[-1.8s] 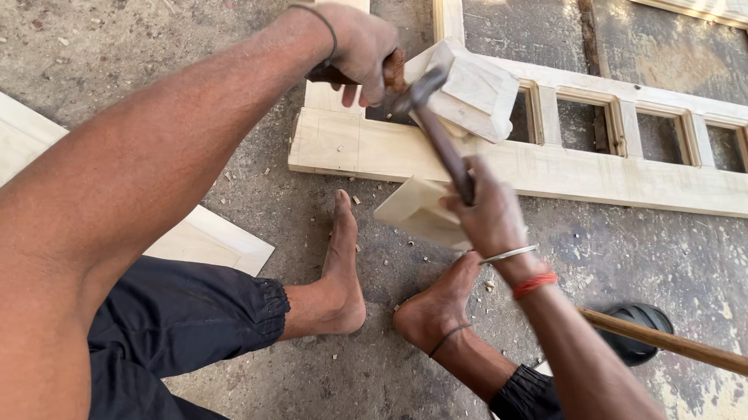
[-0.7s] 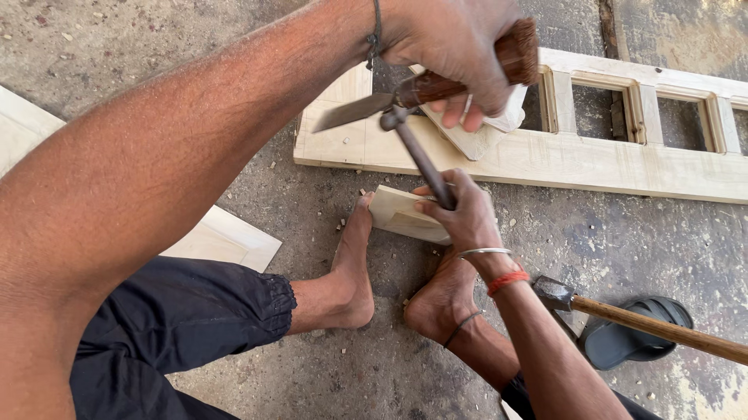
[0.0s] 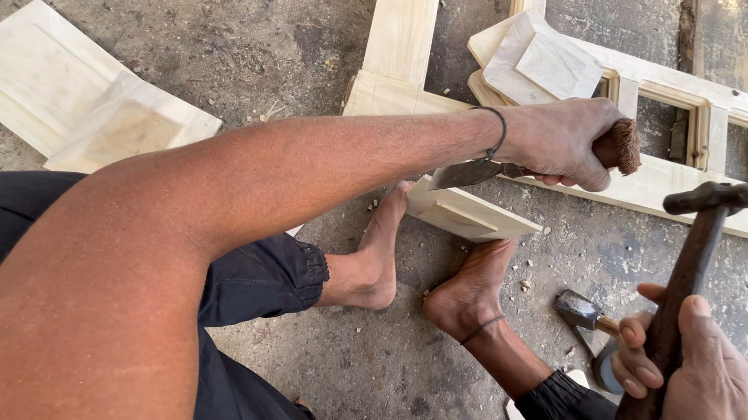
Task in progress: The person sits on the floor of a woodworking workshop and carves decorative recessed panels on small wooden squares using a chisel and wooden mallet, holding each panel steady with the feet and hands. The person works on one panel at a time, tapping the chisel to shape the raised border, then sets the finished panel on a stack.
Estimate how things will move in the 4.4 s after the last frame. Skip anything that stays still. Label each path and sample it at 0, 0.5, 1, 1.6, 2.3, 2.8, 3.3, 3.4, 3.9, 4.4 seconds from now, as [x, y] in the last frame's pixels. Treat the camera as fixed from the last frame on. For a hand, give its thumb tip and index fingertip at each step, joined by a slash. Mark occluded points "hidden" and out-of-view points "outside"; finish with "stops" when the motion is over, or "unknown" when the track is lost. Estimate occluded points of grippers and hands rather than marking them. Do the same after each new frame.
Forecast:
wooden-handled chisel: [528, 167] [528, 169] [462, 167] [528, 157] [530, 155] [525, 156] [516, 144] [519, 145] [510, 148] [500, 134]
dark-handled ball-peen hammer: [686, 280] [680, 273] [616, 267] [696, 339] [680, 259] [699, 353] [710, 334] [645, 231] [701, 226] [707, 292]
left hand: [598, 191]/[607, 167] [597, 196]/[607, 179] [529, 205]/[546, 183] [604, 184]/[608, 161] [601, 177]/[618, 156] [592, 177]/[594, 161] [582, 156]/[579, 137] [586, 168]/[583, 150] [582, 165]/[586, 135] [580, 141]/[573, 116]
right hand: [701, 309]/[654, 293] [677, 306]/[657, 283] [627, 321]/[622, 298] [717, 326]/[712, 288] [700, 315]/[657, 325] [716, 260]/[649, 290] [688, 266]/[665, 265] [648, 275]/[647, 244] [666, 269]/[658, 254] [745, 270]/[692, 283]

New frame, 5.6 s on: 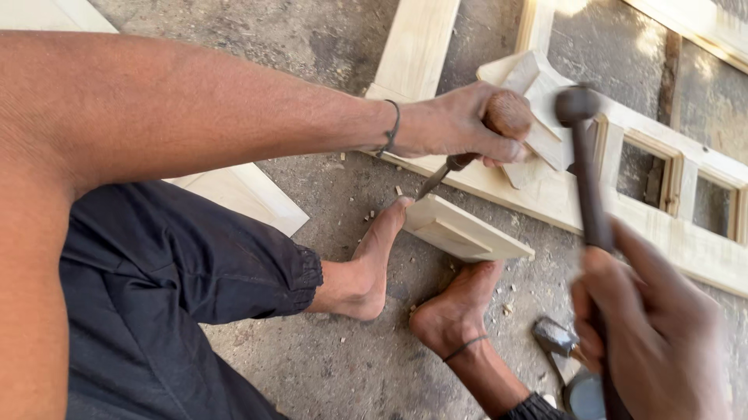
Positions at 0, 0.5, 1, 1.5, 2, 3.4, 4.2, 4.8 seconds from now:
wooden-handled chisel: [465, 157] [492, 150] [496, 155] [496, 159] [494, 155] [605, 179] [536, 198] [559, 201]
dark-handled ball-peen hammer: [597, 233] [671, 250] [690, 329] [628, 241] [679, 316] [704, 359] [685, 369] outside
left hand: [528, 160]/[523, 147] [560, 153]/[552, 135] [564, 159]/[566, 132] [567, 168]/[567, 148] [560, 161]/[563, 134] [697, 165]/[662, 120] [583, 194]/[552, 204] [614, 214]/[596, 205]
right hand: [598, 263]/[594, 232] [662, 281]/[667, 249] [712, 281]/[671, 298] [637, 274]/[645, 223] [648, 268]/[657, 216] [713, 373]/[719, 325] [678, 366]/[721, 307] [682, 353]/[715, 293]

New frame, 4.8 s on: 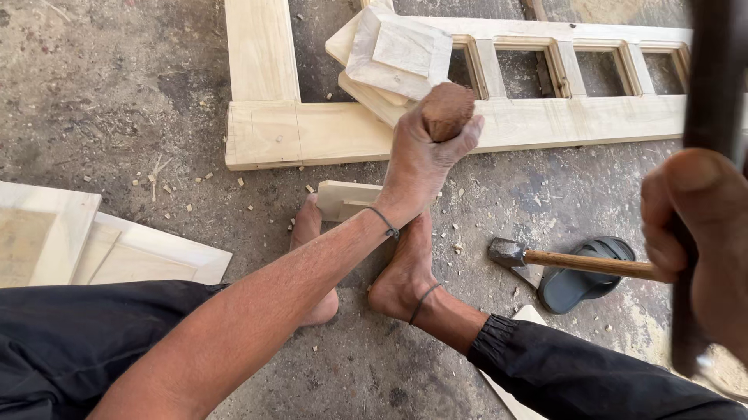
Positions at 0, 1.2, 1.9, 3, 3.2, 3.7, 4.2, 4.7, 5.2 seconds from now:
wooden-handled chisel: [438, 134] [489, 134] [503, 135] [509, 155] [520, 154] [535, 147] [531, 167] [550, 156] [537, 146]
dark-handled ball-peen hammer: [708, 146] [731, 187] [616, 238] [598, 280] [658, 263] [655, 262] [690, 255] [676, 260] [613, 287]
left hand: [484, 125]/[472, 122] [527, 136]/[518, 124] [534, 140]/[531, 115] [526, 169]/[524, 161] [537, 163]/[530, 148] [550, 158]/[548, 134] [546, 180]/[549, 155] [562, 175]/[563, 145] [544, 168]/[546, 144]
right hand: [567, 222]/[574, 157] [661, 229]/[654, 241] [610, 246]/[623, 192] [583, 255]/[599, 199] [654, 252]/[689, 198] [661, 257]/[693, 203] [678, 251]/[713, 195] [663, 258]/[689, 206] [605, 258]/[619, 212]

